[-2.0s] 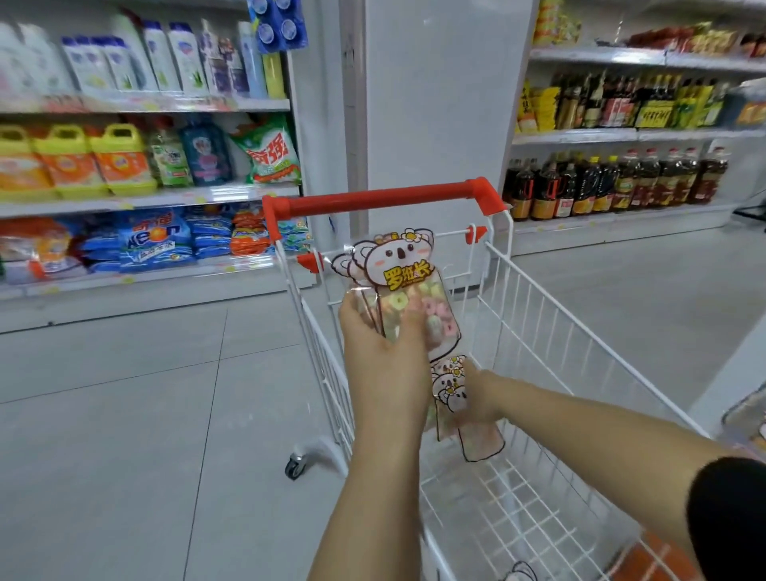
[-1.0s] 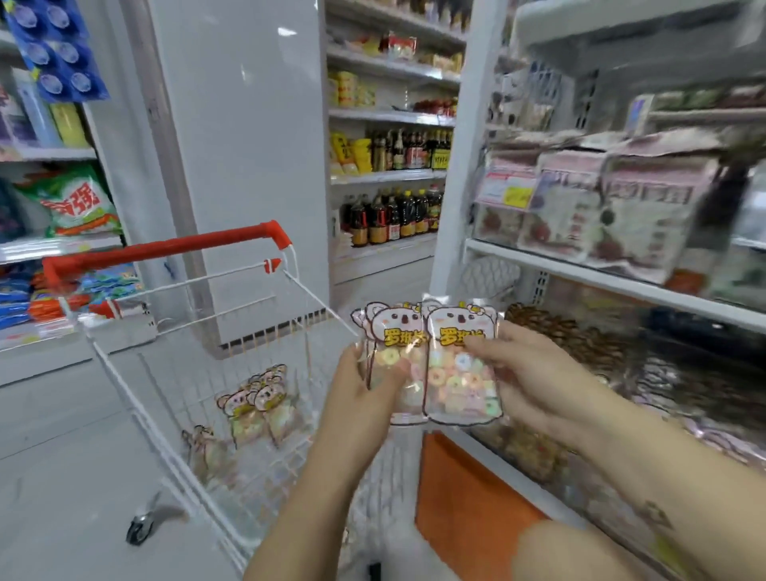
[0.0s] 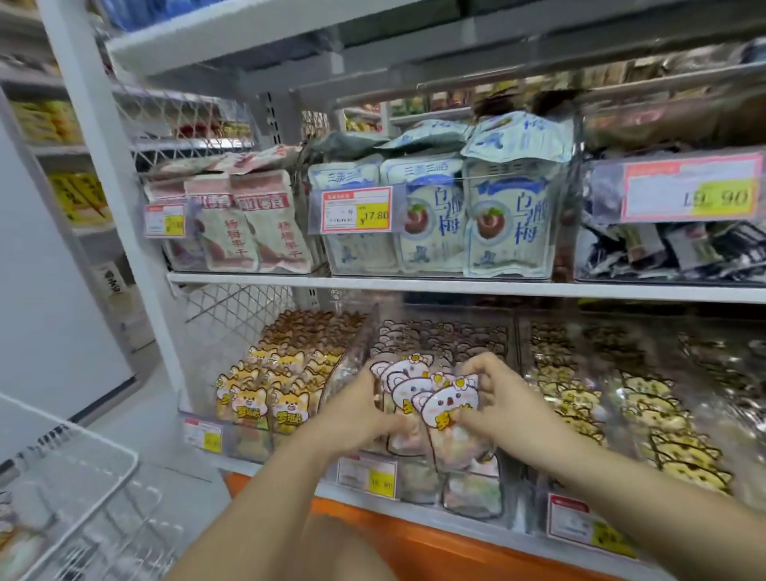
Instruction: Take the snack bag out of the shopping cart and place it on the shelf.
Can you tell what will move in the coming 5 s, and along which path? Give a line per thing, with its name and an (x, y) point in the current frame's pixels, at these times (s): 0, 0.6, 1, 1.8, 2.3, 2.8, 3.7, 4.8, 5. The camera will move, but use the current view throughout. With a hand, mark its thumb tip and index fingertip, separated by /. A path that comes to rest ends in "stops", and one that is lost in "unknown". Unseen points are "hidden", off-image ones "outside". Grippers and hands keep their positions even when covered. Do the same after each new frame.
koala snack bags with pastel ring candy: (405, 407) (380, 424) (377, 428) hidden hidden hidden hidden hidden hidden
koala snack bags with pastel ring candy: (456, 424) (416, 451) (414, 446) (451, 456) (464, 462) (461, 459) hidden hidden hidden
koala snack bag with pastel ring candy: outside outside outside outside outside outside outside (14, 558) (8, 577)
left hand: (422, 425)/(399, 375) (392, 434)/(397, 385) (361, 426)/(389, 400) (402, 455)/(419, 416) (403, 460)/(424, 402) (405, 471)/(418, 412) (164, 465)/(167, 436) outside outside
right hand: (452, 419)/(454, 381) (431, 436)/(428, 420) (427, 456)/(434, 430) (462, 474)/(476, 444) (475, 458)/(441, 403) (477, 443)/(444, 408) (212, 478)/(222, 464) outside/(42, 483) outside

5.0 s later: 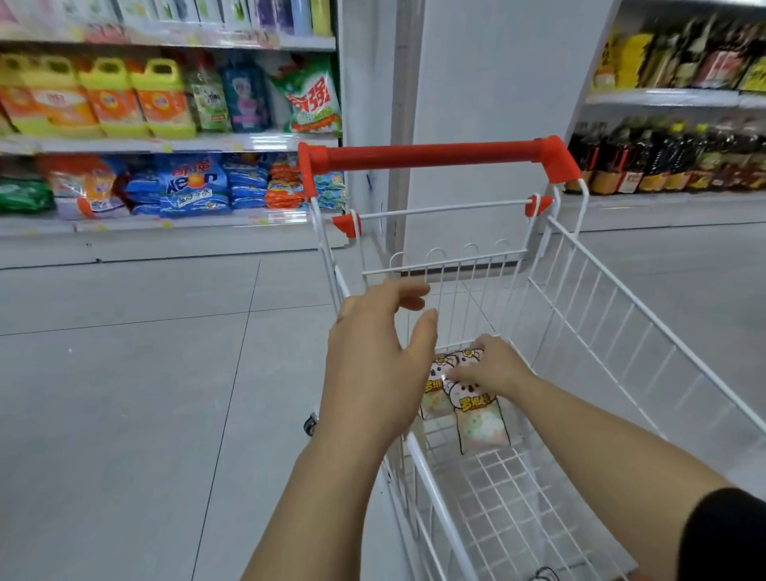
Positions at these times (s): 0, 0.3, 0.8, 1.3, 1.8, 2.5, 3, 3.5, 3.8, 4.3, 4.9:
koala snack bags with pastel ring candy: (438, 383) (435, 393) (525, 394) hidden hidden hidden hidden hidden hidden hidden hidden
koala snack bag with pastel ring candy: (478, 414) (474, 420) (601, 448) hidden hidden hidden hidden hidden hidden hidden hidden
left hand: (431, 310)/(433, 284) (431, 312)/(434, 287) (529, 343)/(515, 285) unknown
right hand: (443, 380)/(470, 354) (447, 412)/(460, 398) (542, 385)/(587, 395) unknown

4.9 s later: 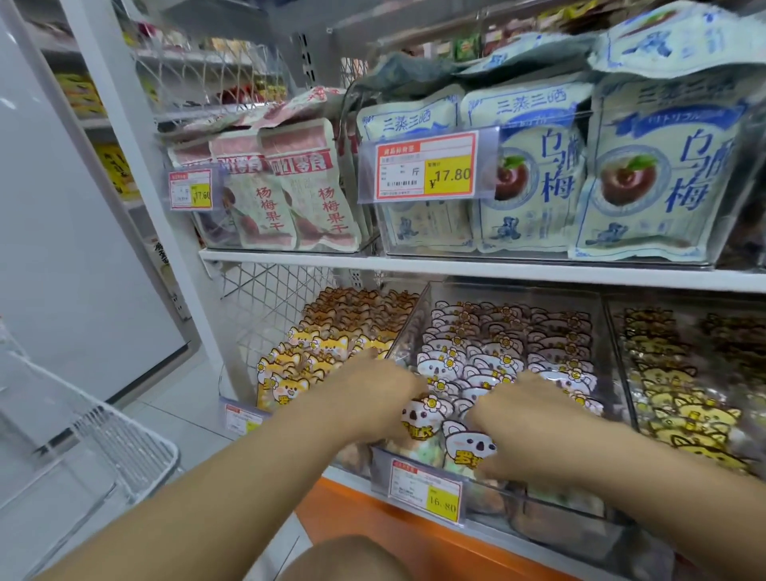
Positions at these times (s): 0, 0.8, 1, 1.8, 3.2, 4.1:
koala snack bags with pastel ring candy: (419, 431) (426, 441) (421, 440) (423, 440) (401, 442) (401, 442)
left hand: (413, 431)/(415, 390) (401, 408)/(402, 429) (388, 424)/(413, 403) (423, 426)/(459, 402) (498, 501)/(497, 446) (575, 470)/(566, 404)
right hand: (476, 457)/(494, 441) (481, 440)/(482, 454) (470, 471)/(486, 452) (563, 486)/(553, 461) (553, 477)/(549, 471) (569, 382)/(561, 384)

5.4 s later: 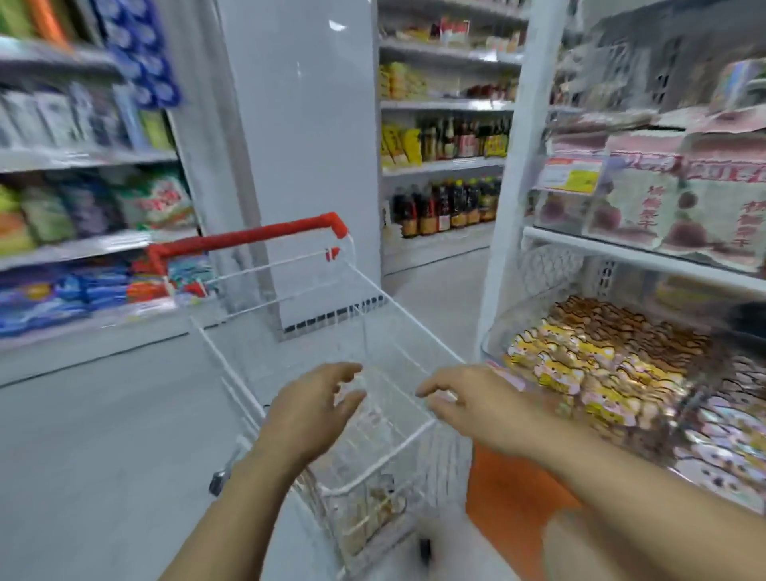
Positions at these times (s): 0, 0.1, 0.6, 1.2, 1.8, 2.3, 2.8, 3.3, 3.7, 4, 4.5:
koala snack bags with pastel ring candy: (371, 513) (371, 513) (371, 513) (338, 480) (333, 424) (332, 429) (335, 422) (386, 350) (536, 412) (568, 400) (596, 410)
koala snack bag with pastel ring candy: hidden hidden (275, 416) (275, 416) (299, 417) (304, 421) (308, 416) (376, 362) (572, 458) (649, 443) (702, 418)
left hand: (366, 389)/(364, 366) (335, 381)/(333, 357) (269, 354)/(267, 330) (238, 345)/(241, 330) (245, 343)/(247, 329) (246, 342)/(247, 329) (246, 340)/(249, 327) (355, 312)/(358, 314) (542, 398)/(531, 363) (600, 413)/(572, 365) (608, 439)/(612, 400)
right hand: (425, 402)/(415, 399) (392, 408)/(393, 418) (346, 468)/(338, 459) (333, 490)/(327, 466) (343, 432)/(285, 411) (345, 414)/(308, 418) (351, 415)/(332, 410) (405, 366)/(396, 330) (535, 428)/(519, 348) (583, 411)/(626, 282) (649, 359)/(636, 340)

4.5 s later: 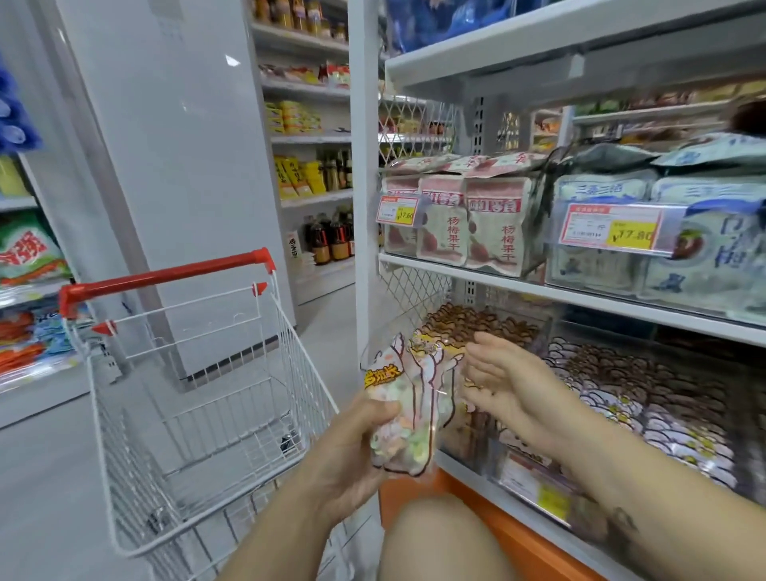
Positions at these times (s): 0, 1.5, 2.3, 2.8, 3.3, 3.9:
koala snack bags with pastel ring candy: (405, 407) (530, 404) (515, 431) (480, 389) (518, 429) (522, 419)
koala snack bag with pastel ring candy: (429, 401) (604, 453) (615, 464) (615, 464) (606, 456) (632, 448)
left hand: (412, 429)/(431, 396) (521, 418)/(522, 376) (508, 437)/(513, 420) (474, 405)/(475, 380) (517, 441)/(511, 421) (518, 429)/(517, 407)
right hand: (457, 357)/(457, 342) (584, 473)/(599, 465) (542, 430)/(540, 389) (549, 432)/(558, 407) (587, 468)/(582, 423) (652, 459)/(609, 435)

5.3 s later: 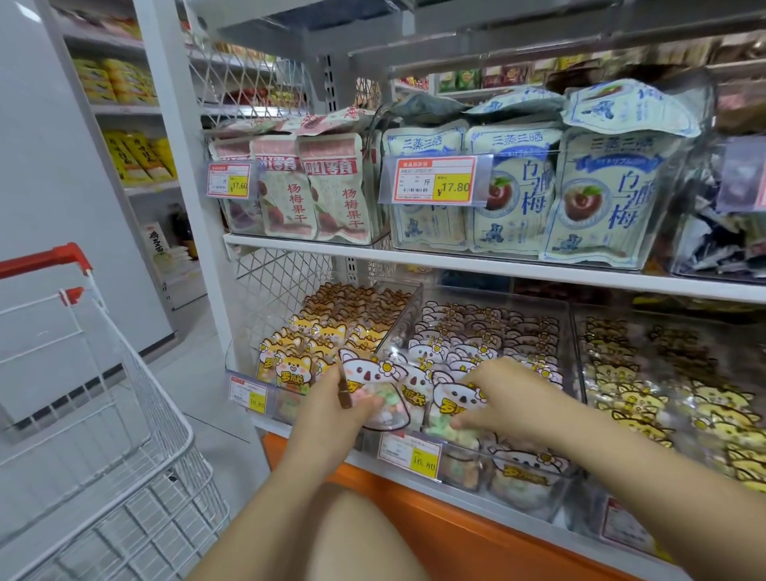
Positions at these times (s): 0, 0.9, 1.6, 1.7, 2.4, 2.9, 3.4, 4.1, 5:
koala snack bags with pastel ring candy: (377, 389) (474, 412) (526, 419) (526, 414) (528, 432) (524, 455) (523, 438) hidden hidden
yellow cartoon dog snack bag: (291, 377) (291, 377) (291, 377) (291, 377) (291, 377) (291, 377) (291, 377) (291, 377) (267, 349)
left hand: (384, 401)/(372, 382) (483, 420)/(446, 409) (537, 434)/(498, 423) (538, 426)/(496, 416) (496, 434)/(486, 379) (454, 443)/(446, 409) (437, 415)/(451, 366) (380, 411)/(388, 365) (200, 427)/(205, 408)
right hand: (446, 427)/(461, 391) (533, 471)/(525, 470) (544, 420)/(543, 419) (546, 419)/(550, 419) (525, 445)/(542, 423) (529, 459)/(555, 443) (488, 428)/(498, 377) (434, 424)/(439, 374) (271, 334)/(285, 334)

